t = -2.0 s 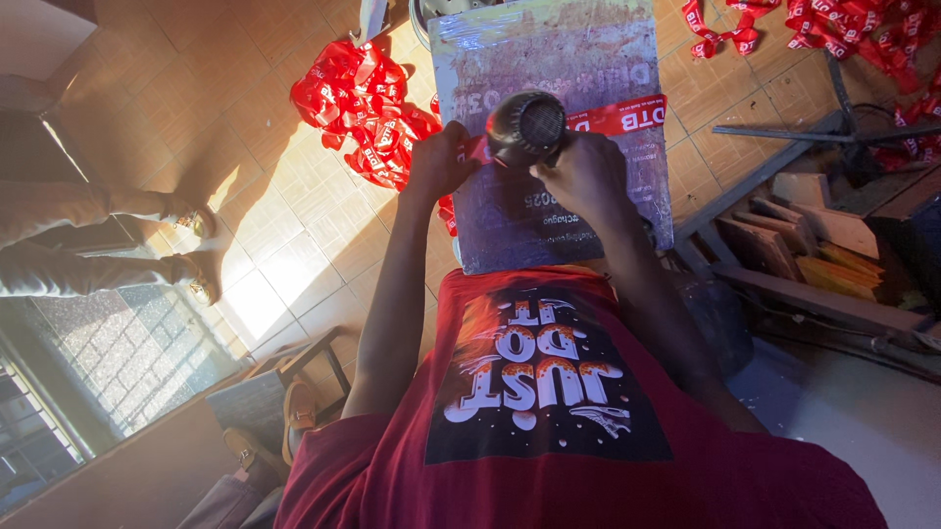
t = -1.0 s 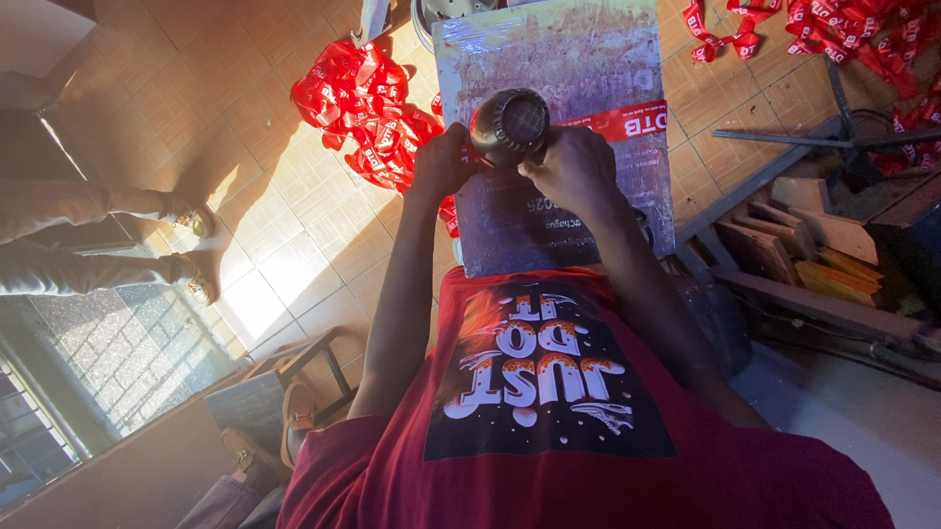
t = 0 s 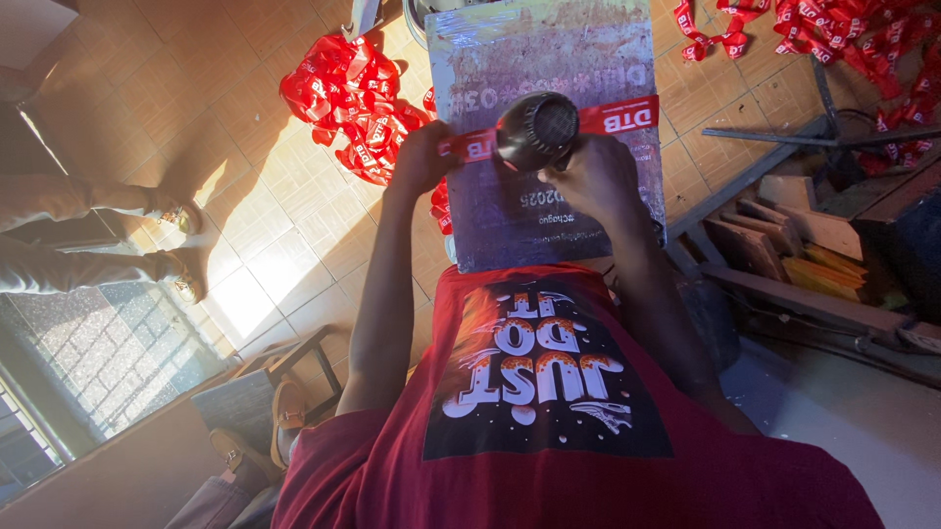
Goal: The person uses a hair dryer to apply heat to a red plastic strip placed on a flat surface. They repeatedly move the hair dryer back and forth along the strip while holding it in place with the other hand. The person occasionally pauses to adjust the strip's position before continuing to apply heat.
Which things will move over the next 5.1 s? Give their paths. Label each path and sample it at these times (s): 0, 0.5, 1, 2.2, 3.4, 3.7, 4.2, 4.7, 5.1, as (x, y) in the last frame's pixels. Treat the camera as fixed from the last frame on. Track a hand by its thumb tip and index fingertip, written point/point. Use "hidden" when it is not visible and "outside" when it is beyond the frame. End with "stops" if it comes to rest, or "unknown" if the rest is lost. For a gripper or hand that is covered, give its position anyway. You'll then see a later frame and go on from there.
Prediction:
black hair dryer: (540, 132) (566, 107) (581, 99) (544, 109) (544, 119) (553, 113) (598, 115) (569, 114) (589, 104)
red printed ribbon strip: (488, 145) (511, 139) (524, 140) (495, 142) (596, 118) (500, 139) (532, 138) (516, 140) (532, 140)
left hand: (464, 163)/(454, 138) (484, 143)/(474, 129) (488, 149)/(470, 132) (486, 153)/(464, 131) (483, 149)/(469, 126) (490, 144)/(480, 127) (485, 150)/(479, 134) (494, 150)/(481, 133) (496, 148)/(481, 130)
right hand: (542, 171)/(564, 174) (566, 150)/(586, 150) (586, 142)/(601, 140) (550, 149)/(568, 153) (548, 160)/(567, 162) (553, 154)/(576, 157) (590, 158)/(611, 157) (562, 158)/(583, 157) (583, 152)/(603, 149)

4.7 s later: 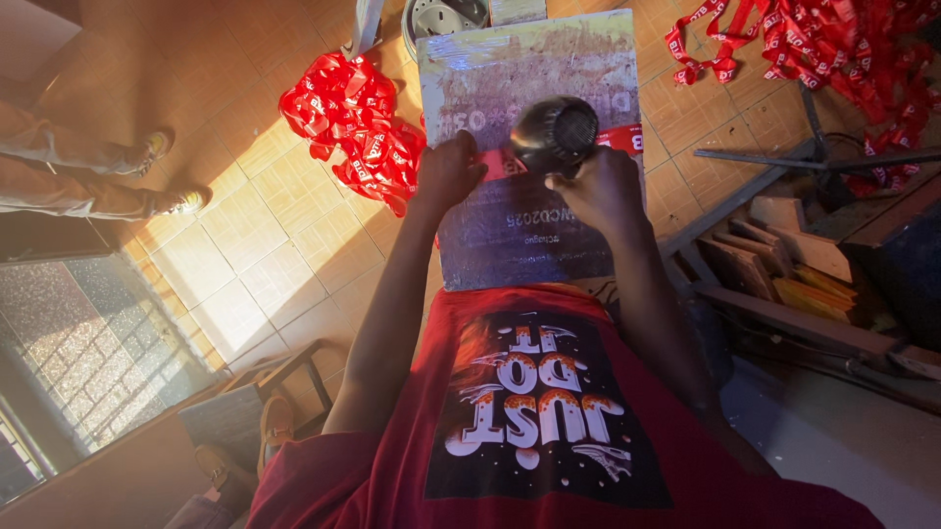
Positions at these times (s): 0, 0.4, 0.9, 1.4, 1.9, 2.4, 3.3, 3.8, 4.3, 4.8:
black hair dryer: (556, 137) (575, 128) (581, 147) (577, 145) (536, 152) (581, 146) (535, 150) (564, 162) (554, 162) (589, 151)
red printed ribbon strip: (506, 160) (521, 160) (522, 159) (519, 160) (485, 166) (520, 159) (582, 145) (508, 163) (502, 162) (524, 155)
left hand: (484, 169)/(471, 153) (486, 168)/(472, 150) (485, 169)/(468, 150) (484, 168)/(466, 148) (479, 167)/(468, 148) (483, 170)/(467, 148) (491, 181)/(471, 150) (491, 181)/(471, 151) (482, 169)/(468, 154) (511, 168)/(500, 156)
right hand: (548, 180)/(570, 179) (569, 174)/(588, 171) (576, 193)/(594, 188) (580, 190)/(594, 184) (535, 190)/(560, 193) (573, 187)/(598, 191) (547, 194)/(563, 188) (567, 205)/(586, 202) (554, 204)/(571, 202) (576, 191)/(599, 189)

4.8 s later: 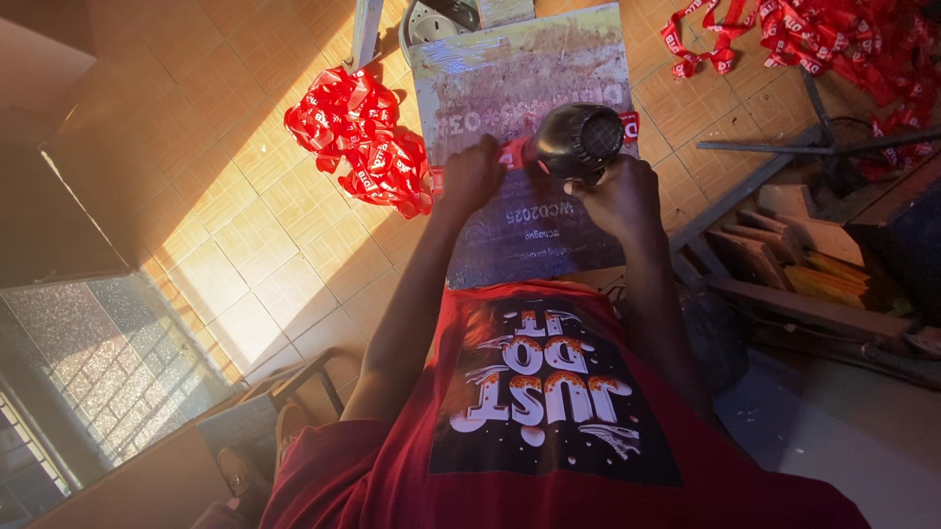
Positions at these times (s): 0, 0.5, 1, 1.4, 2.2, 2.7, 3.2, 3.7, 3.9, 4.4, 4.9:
black hair dryer: (578, 143) (569, 139) (569, 126) (544, 131) (556, 145) (540, 147) (535, 152) (571, 144) (553, 151) (536, 135) (571, 135)
red printed ribbon strip: (518, 153) (511, 155) (515, 153) (496, 159) (509, 157) (495, 160) (487, 162) (518, 154) (505, 156) (497, 160) (517, 162)
left hand: (505, 166)/(494, 156) (466, 173)/(459, 164) (469, 164)/(462, 160) (468, 163)/(461, 160) (476, 162)/(463, 162) (465, 157)/(460, 164) (463, 154)/(460, 164) (472, 167)/(462, 161) (471, 167)/(462, 160) (487, 163)/(477, 150) (438, 172)/(439, 165)
right hand: (568, 183)/(591, 180) (565, 180)/(585, 177) (566, 169)/(583, 167) (546, 173)/(563, 168) (551, 183)/(574, 184) (542, 183)/(560, 184) (542, 187)/(562, 188) (568, 182)/(591, 184) (552, 186)/(575, 187) (541, 173)/(561, 171) (571, 174)/(589, 175)

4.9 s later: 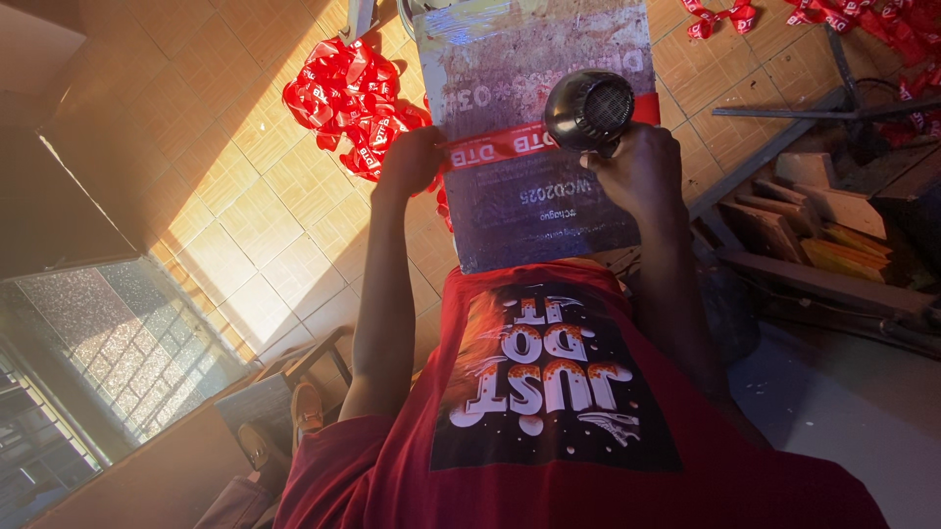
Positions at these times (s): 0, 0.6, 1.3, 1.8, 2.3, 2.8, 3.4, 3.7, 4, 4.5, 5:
black hair dryer: (590, 112) (539, 117) (583, 125) (570, 133) (541, 128) (560, 138) (534, 134) (570, 118) (584, 115) (551, 117) (573, 127)
red printed ribbon strip: (529, 140) (590, 118) (526, 141) (519, 144) (495, 147) (511, 143) (587, 125) (516, 141) (526, 138) (504, 142) (519, 141)
left hand: (446, 152)/(448, 144) (495, 146)/(484, 130) (488, 147)/(483, 132) (486, 147)/(478, 132) (490, 160)/(479, 132) (489, 159)/(479, 134) (484, 144)/(479, 134) (457, 141)/(452, 134) (457, 141)/(450, 131) (476, 141)/(474, 130) (487, 158)/(472, 131)
right hand: (589, 154)/(608, 155) (550, 159)/(567, 154) (585, 166)/(602, 163) (575, 175)/(593, 171) (553, 167)/(571, 165) (571, 174)/(593, 175) (545, 172)/(567, 169) (574, 160)/(595, 157) (583, 159)/(605, 156) (557, 160)/(579, 160) (576, 171)/(594, 167)

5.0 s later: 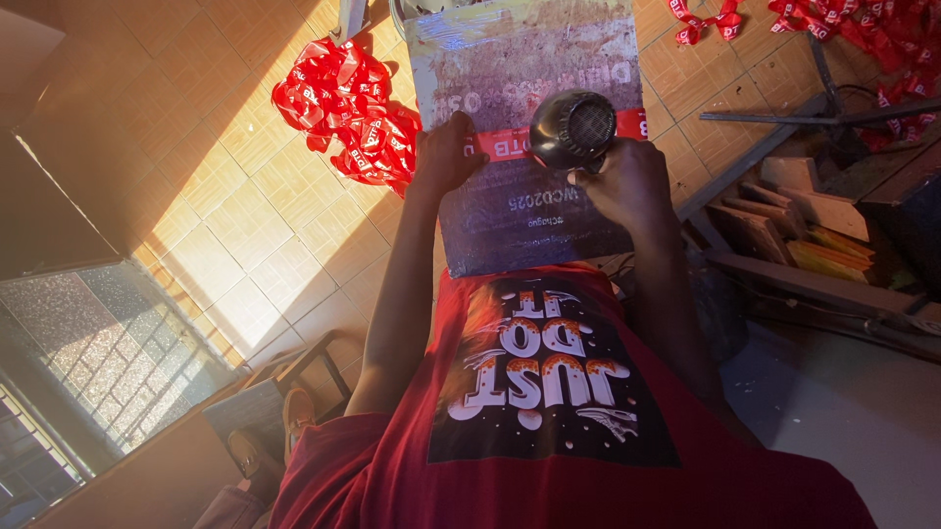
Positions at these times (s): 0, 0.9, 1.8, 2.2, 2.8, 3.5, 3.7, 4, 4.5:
black hair dryer: (572, 131) (553, 133) (556, 114) (574, 113) (549, 117) (575, 134) (560, 134) (533, 144) (578, 133)
red printed ribbon strip: (516, 144) (502, 145) (510, 143) (530, 144) (503, 147) (521, 143) (506, 146) (585, 130) (524, 142)
left hand: (484, 161)/(470, 134) (481, 163)/(471, 132) (487, 155)/(474, 132) (508, 142)/(506, 131) (473, 149)/(467, 133) (486, 167)/(475, 132) stops
right hand: (575, 175)/(593, 170) (561, 174)/(581, 170) (564, 156)/(579, 152) (570, 159)/(589, 153) (554, 163)/(568, 157) (576, 177)/(597, 174) (563, 177)/(581, 170) (545, 184)/(563, 182) (583, 178)/(601, 174)

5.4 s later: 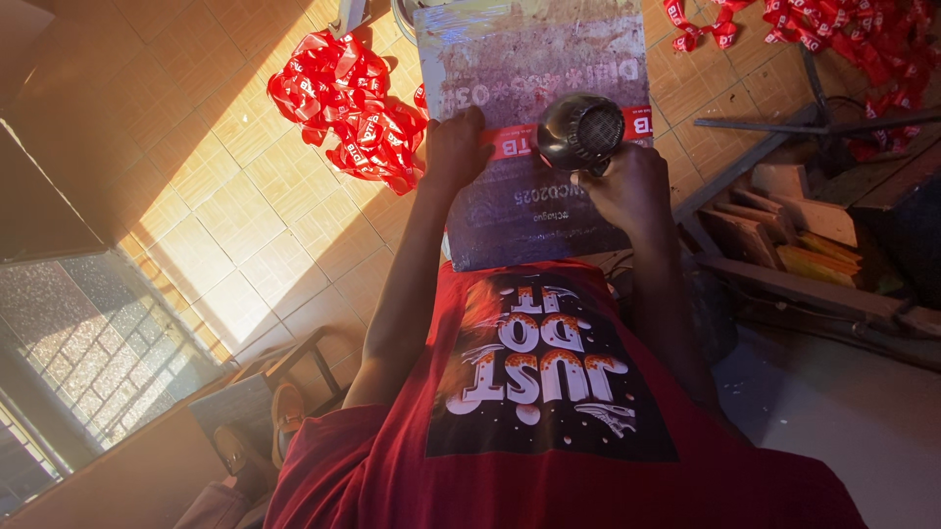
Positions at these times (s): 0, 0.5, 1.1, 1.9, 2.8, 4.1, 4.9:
black hair dryer: (581, 134) (592, 129) (550, 116) (573, 126) (582, 111) (571, 119) (573, 121)
red printed ribbon strip: (525, 140) (530, 140) (500, 139) (517, 138) (525, 137) (512, 135) (518, 138)
right hand: (580, 174)/(598, 174) (588, 168)/(605, 170) (554, 160)/(572, 158) (573, 170)/(591, 167) (582, 159)/(599, 154) (572, 165)/(589, 162) (574, 162)/(591, 162)

